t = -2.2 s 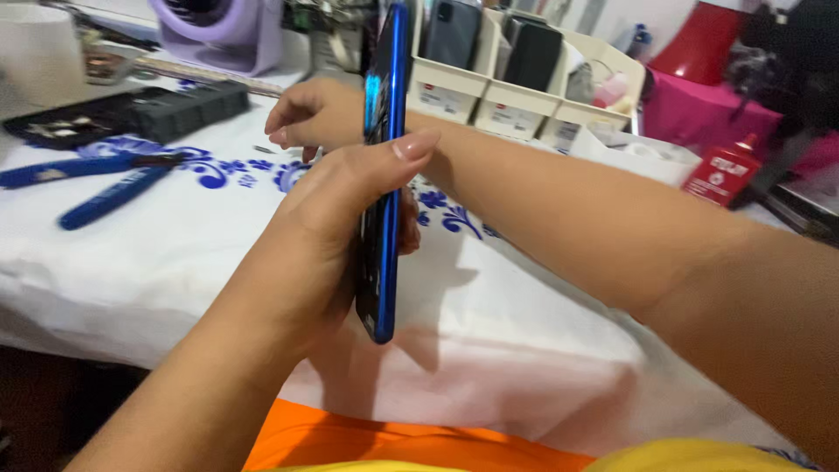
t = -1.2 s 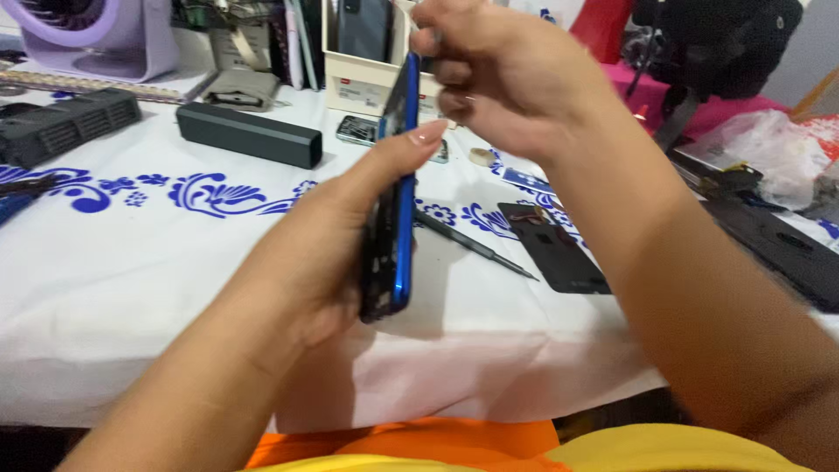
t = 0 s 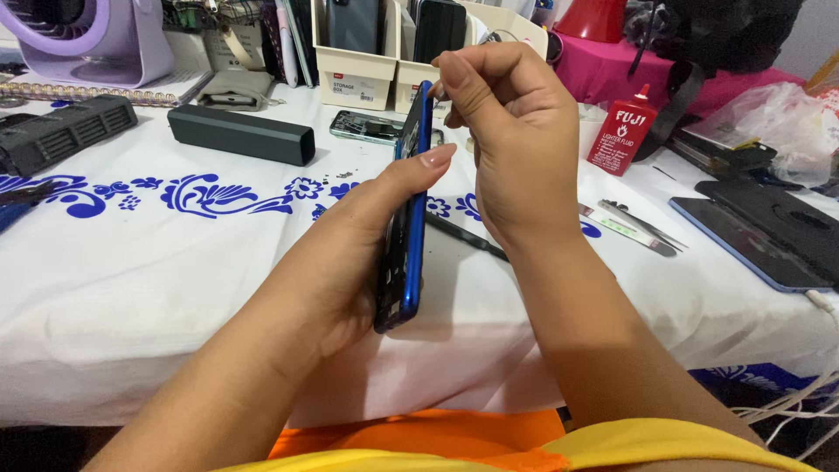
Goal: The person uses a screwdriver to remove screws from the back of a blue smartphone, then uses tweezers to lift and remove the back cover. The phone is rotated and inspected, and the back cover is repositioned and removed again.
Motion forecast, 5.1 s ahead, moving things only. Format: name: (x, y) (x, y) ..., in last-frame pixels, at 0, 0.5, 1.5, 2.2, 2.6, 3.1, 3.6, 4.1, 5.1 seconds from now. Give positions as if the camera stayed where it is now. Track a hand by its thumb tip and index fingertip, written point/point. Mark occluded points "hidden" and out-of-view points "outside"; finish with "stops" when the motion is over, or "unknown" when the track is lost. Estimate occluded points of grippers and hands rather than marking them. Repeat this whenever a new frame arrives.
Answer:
blue smartphone: (405, 207) (407, 210) (408, 213) (403, 228) (379, 240) (337, 252) (352, 239) stops
left hand: (436, 152)/(422, 205) (439, 155)/(421, 209) (438, 157)/(421, 219) (443, 156)/(432, 208) (428, 192)/(417, 228) (367, 221)/(370, 218) (377, 225)/(384, 215) (369, 227)/(379, 217) (366, 227)/(375, 213)
right hand: (453, 65)/(452, 66) (455, 71)/(455, 69) (461, 70)/(460, 70) (447, 93)/(448, 86) (465, 115)/(463, 118) (426, 160)/(423, 160) (452, 148)/(436, 170) (450, 160)/(435, 162) (464, 109)/(457, 115)

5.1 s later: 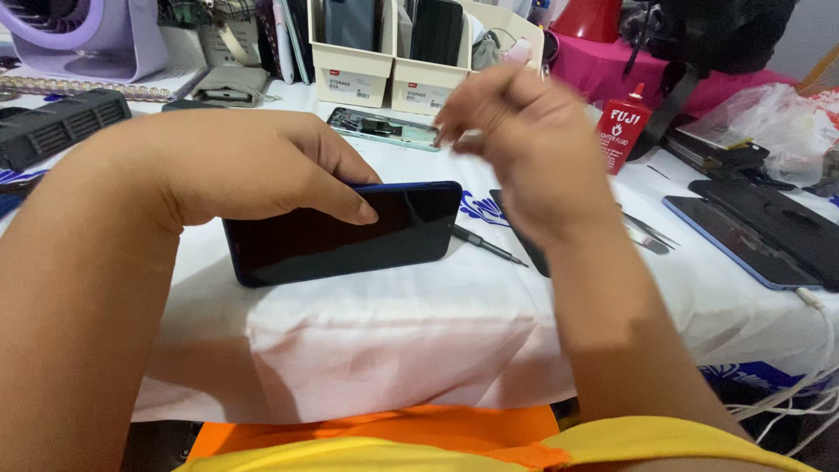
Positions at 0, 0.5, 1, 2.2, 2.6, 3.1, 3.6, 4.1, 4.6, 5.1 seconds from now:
blue smartphone: (343, 233) (345, 234) (340, 226) (376, 264) (372, 261) stops
small thin metal piece: hidden hidden (444, 172) (439, 203) (436, 222) (434, 225) (432, 225) (431, 225) (444, 209) (445, 214)
left hand: (361, 220)/(370, 206) (373, 250)/(391, 223) (371, 228)/(377, 221) (411, 242)/(393, 218) (411, 239)/(386, 215) (412, 238)/(382, 217) (415, 239)/(380, 223) (413, 239)/(381, 222) (409, 236)/(377, 201) (414, 237)/(376, 204)
right hand: (462, 99)/(454, 105) (469, 157)/(468, 139) (470, 184)/(452, 168) (455, 188)/(446, 197) (451, 221)/(449, 230) (452, 217)/(444, 229) (451, 220)/(440, 231) (448, 220)/(440, 230) (462, 201)/(448, 209) (458, 213)/(448, 217)

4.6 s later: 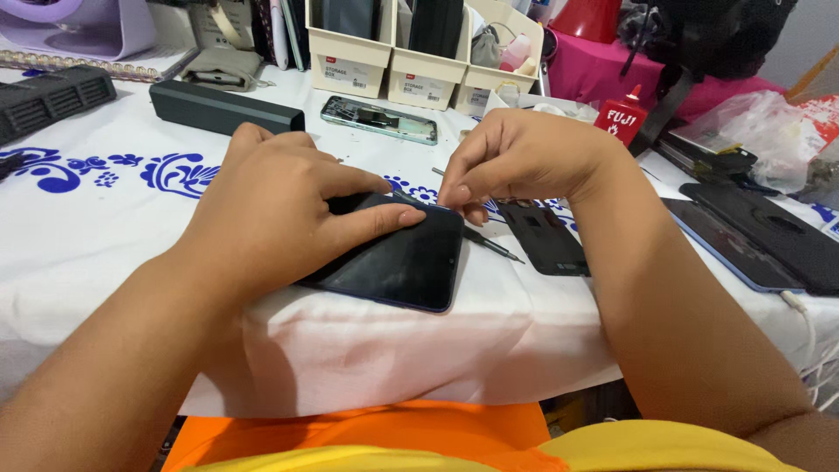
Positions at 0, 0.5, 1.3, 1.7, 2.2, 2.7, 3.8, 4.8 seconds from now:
blue smartphone: (367, 249) (367, 252) (363, 257) (357, 249) (358, 248) (362, 247) (330, 212) (399, 258)
small thin metal piece: (442, 206) (443, 211) (440, 218) (437, 211) (436, 199) (432, 175) hidden (399, 221)
left hand: (409, 232)/(376, 196) (413, 233)/(374, 199) (415, 236)/(373, 212) (409, 228)/(369, 210) (413, 226)/(371, 211) (409, 223)/(374, 207) (379, 183)/(327, 162) (419, 289)/(397, 258)
right hand: (461, 198)/(445, 206) (456, 210)/(446, 213) (451, 216)/(444, 223) (447, 207)/(437, 214) (442, 189)/(442, 199) (436, 164)/(438, 177) (549, 112)/(551, 104) (610, 139)/(604, 121)

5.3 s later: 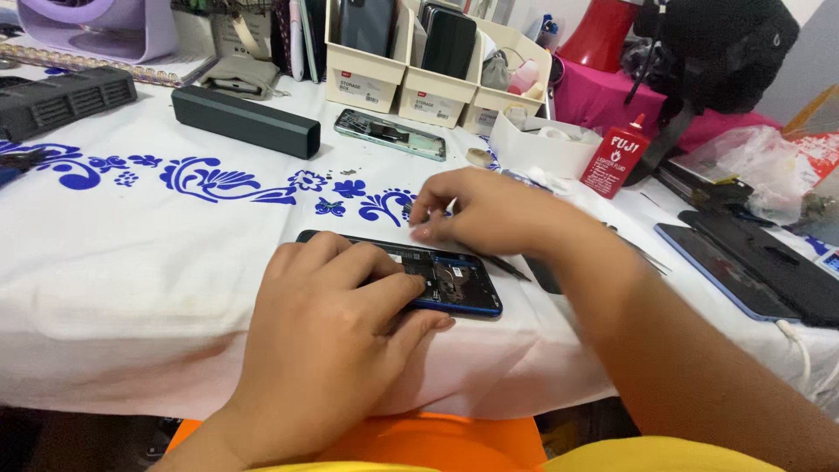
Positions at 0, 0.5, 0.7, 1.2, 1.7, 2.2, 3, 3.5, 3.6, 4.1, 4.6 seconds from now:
blue smartphone: (404, 274) (406, 276) (402, 272) (403, 272) (402, 273) (404, 274) (401, 266) (397, 242) (395, 239) (374, 235) (390, 222)
dark grey precision screwdriver: (488, 256) (488, 256) (488, 256) (488, 256) (488, 256) (488, 256) (491, 221) (486, 205) (483, 209) (492, 223) (498, 228)
small thin metal piece: hidden hidden hidden (436, 232) (435, 242) (381, 124) (385, 152) stops
left hand: (438, 325)/(421, 294) (404, 272)/(381, 243) (392, 287)/(360, 210) (392, 310)/(360, 224) (393, 315)/(363, 227) (399, 316)/(367, 226) (395, 320)/(369, 206) (393, 316)/(377, 208) (396, 302)/(378, 201) (362, 239)/(348, 185) (393, 259)/(368, 208)
right hand: (416, 238)/(417, 223) (424, 236)/(422, 226) (431, 243)/(425, 230) (445, 245)/(443, 230) (445, 246)/(446, 239) (393, 140)/(392, 128) (466, 220)/(456, 201) (463, 197)/(442, 185) (458, 201)/(441, 192) (436, 187)/(442, 212) (431, 181)/(426, 206)

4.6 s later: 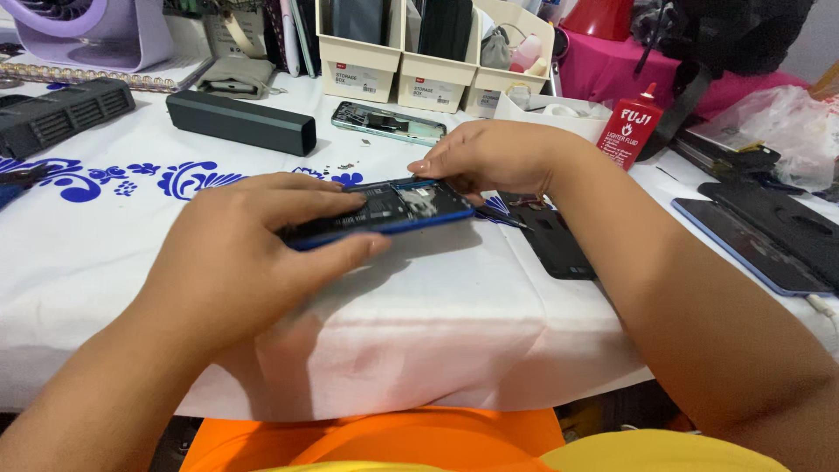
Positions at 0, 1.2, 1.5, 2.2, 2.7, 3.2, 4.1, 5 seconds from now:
blue smartphone: (376, 214) (367, 215) (368, 214) (359, 233) (363, 226) (378, 227) (400, 197) (423, 193)
left hand: (373, 253)/(349, 201) (364, 208)/(361, 199) (363, 198)/(366, 189) (347, 192)/(350, 191) (354, 191)/(352, 195) (353, 210)/(368, 165) (298, 167)/(339, 152) (299, 187)/(332, 156)
right hand: (420, 168)/(419, 195) (466, 184)/(441, 182) (484, 181)/(450, 172) (483, 175)/(448, 183) (469, 137)/(445, 138) (447, 180)/(431, 172) (446, 139)/(429, 143) (454, 128)/(440, 127)

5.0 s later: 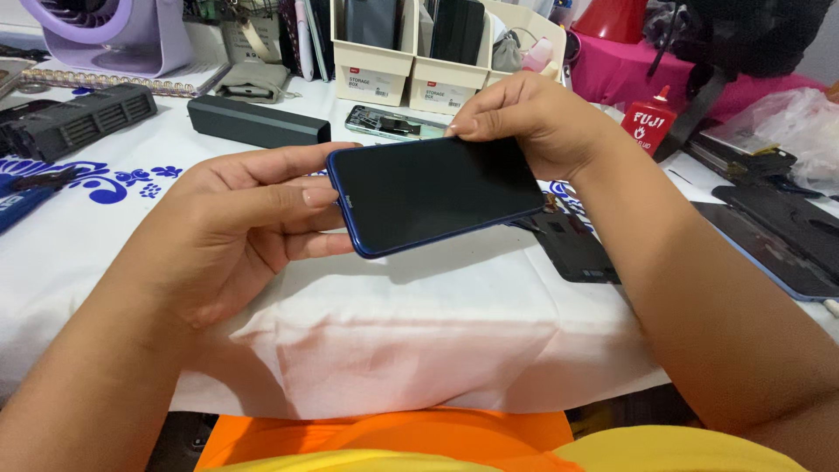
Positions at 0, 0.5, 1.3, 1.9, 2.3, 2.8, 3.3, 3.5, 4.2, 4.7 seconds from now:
blue smartphone: (435, 194) (428, 198) (440, 188) (433, 171) (429, 147) (421, 148) (423, 152) (424, 154) (440, 168) (426, 166)
left hand: (316, 187)/(348, 157) (317, 186)/(349, 161) (332, 198)/(353, 159) (328, 191)/(339, 150) (321, 182)/(336, 137) (312, 180)/(335, 126) (319, 191)/(337, 132) (322, 191)/(339, 136) (391, 214)/(378, 152) (460, 198)/(431, 149)
right hand: (466, 130)/(452, 129) (453, 138)/(432, 141) (461, 113)/(437, 99) (492, 48)/(447, 86) (526, 29)/(455, 59) (502, 43)/(451, 67) (485, 54)/(450, 80) (480, 55)/(445, 81) (480, 68)/(452, 77) (487, 35)/(430, 78)

